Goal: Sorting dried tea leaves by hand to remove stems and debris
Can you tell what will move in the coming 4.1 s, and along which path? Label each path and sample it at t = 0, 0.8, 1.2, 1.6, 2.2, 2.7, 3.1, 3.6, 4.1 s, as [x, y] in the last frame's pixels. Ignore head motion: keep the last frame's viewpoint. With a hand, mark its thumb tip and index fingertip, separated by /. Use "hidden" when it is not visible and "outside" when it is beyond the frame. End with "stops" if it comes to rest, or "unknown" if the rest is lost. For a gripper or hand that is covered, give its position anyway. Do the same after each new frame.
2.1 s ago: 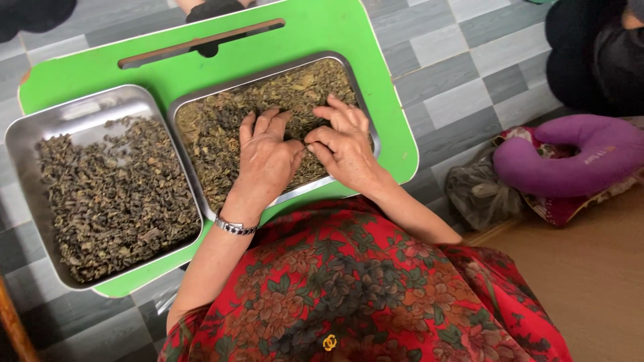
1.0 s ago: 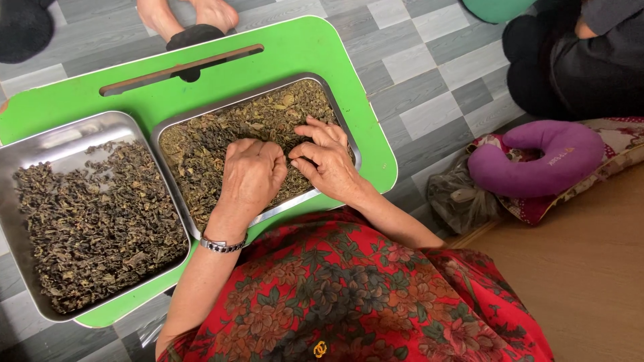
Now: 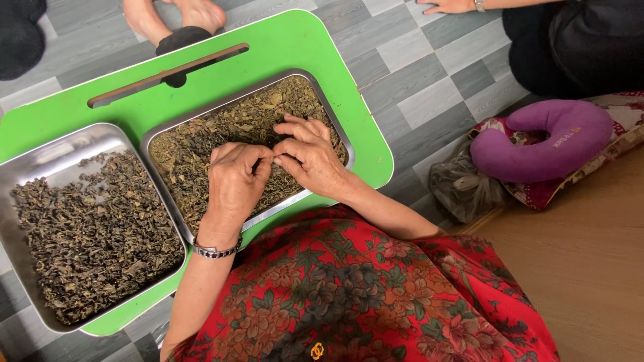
left hand: [263, 159]/[270, 157] [255, 154]/[268, 151] [258, 154]/[266, 147] [264, 156]/[268, 151] [278, 165]/[271, 164] [273, 156]/[266, 159] [262, 154]/[263, 152] stops
right hand: [274, 159]/[274, 155] [278, 159]/[275, 155] [286, 149]/[285, 146] [291, 142]/[291, 138] [269, 151]/[267, 148] [266, 152]/[268, 147] [285, 138]/[285, 136] [303, 127]/[303, 122] [305, 127]/[305, 119]

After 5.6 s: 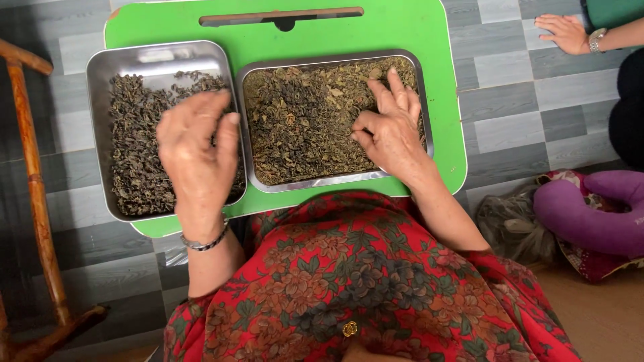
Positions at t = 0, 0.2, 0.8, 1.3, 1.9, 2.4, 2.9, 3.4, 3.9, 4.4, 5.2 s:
left hand: [233, 109]/[225, 96] [294, 113]/[295, 103] [304, 107]/[312, 83] [306, 109]/[315, 85] [341, 127]/[348, 124] [345, 122]/[345, 122] [327, 108]/[325, 106] [234, 108]/[232, 111] [192, 118]/[181, 106] [335, 118]/[341, 117] [335, 113]/[336, 117]
right hand: [357, 135]/[359, 135] [352, 129]/[345, 115] [349, 116]/[347, 119] [348, 108]/[351, 115] [375, 119]/[377, 115] [376, 121]/[378, 115] [359, 126]/[359, 130] [361, 125]/[364, 130] [362, 111]/[363, 120] [368, 113]/[362, 115] [348, 122]/[346, 123]

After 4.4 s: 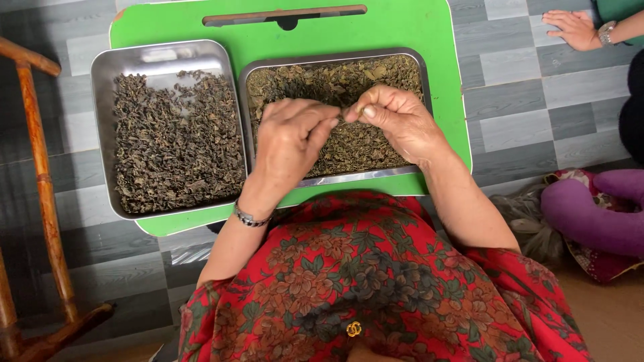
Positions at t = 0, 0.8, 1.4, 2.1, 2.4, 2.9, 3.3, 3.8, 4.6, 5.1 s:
left hand: [332, 117]/[338, 115] [332, 112]/[333, 116] [322, 126]/[327, 124] [346, 139]/[348, 139] [347, 134]/[345, 134] [330, 112]/[331, 118] [279, 107]/[278, 97] [197, 129]/[187, 113] [200, 125]/[187, 108] [307, 117]/[310, 109]
right hand: [365, 111]/[359, 113] [346, 121]/[343, 122] [363, 131]/[356, 127] [370, 133]/[367, 125] [368, 133]/[367, 126] [369, 129]/[368, 123] [343, 123]/[341, 125] [344, 126]/[343, 130] [350, 117]/[351, 122] [369, 111]/[361, 117]

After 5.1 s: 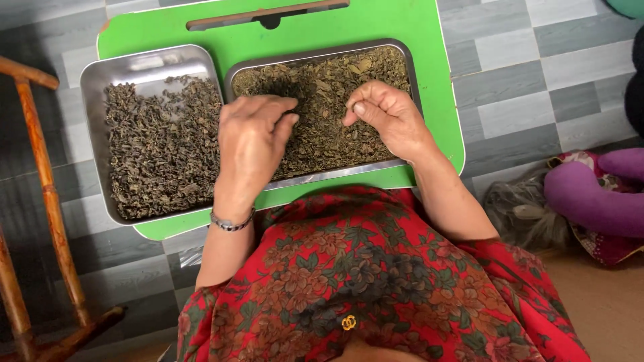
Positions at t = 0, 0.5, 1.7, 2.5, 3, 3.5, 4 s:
left hand: [292, 114]/[295, 106] [357, 123]/[358, 108] [175, 141]/[166, 136] [226, 111]/[214, 110] [325, 114]/[332, 117] [333, 121]/[337, 113] [334, 117]/[331, 114]
right hand: [356, 104]/[348, 110] [359, 110]/[354, 111] [343, 116]/[348, 121] [351, 130]/[355, 126] [359, 125]/[359, 119] stops

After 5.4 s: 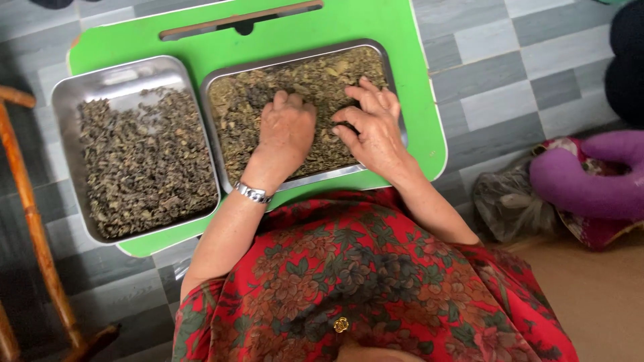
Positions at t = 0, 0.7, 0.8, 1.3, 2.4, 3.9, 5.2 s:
left hand: [307, 119]/[305, 117] [305, 130]/[317, 125] [302, 131]/[316, 121] [301, 131]/[312, 124] [293, 132]/[307, 129] [293, 128]/[304, 118] [146, 163]/[143, 152]
right hand: [335, 129]/[337, 121] [331, 137]/[333, 131] [331, 137]/[332, 130] [330, 130]/[318, 125] [313, 133]/[313, 127] [338, 117]/[331, 103] [215, 129]/[209, 145]

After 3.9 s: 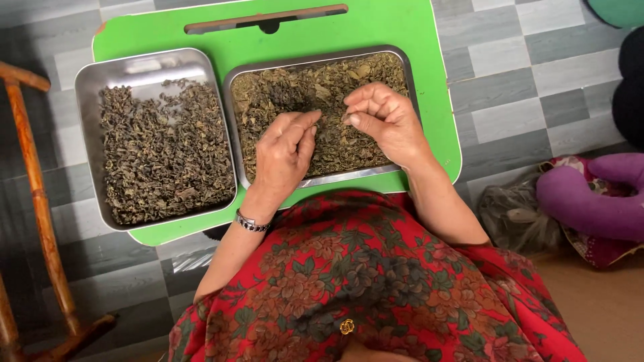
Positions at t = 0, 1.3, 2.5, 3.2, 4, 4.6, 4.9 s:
left hand: [308, 125]/[320, 116] [160, 151]/[159, 139] [174, 146]/[172, 140] [319, 125]/[324, 124] [331, 115]/[333, 115] [326, 109]/[338, 111] [326, 110]/[337, 109]
right hand: [352, 117]/[346, 103] [231, 121]/[224, 137] [324, 124]/[324, 118] [359, 120]/[355, 110] [360, 122]/[361, 112] [342, 112]/[336, 103] [343, 111]/[340, 103]

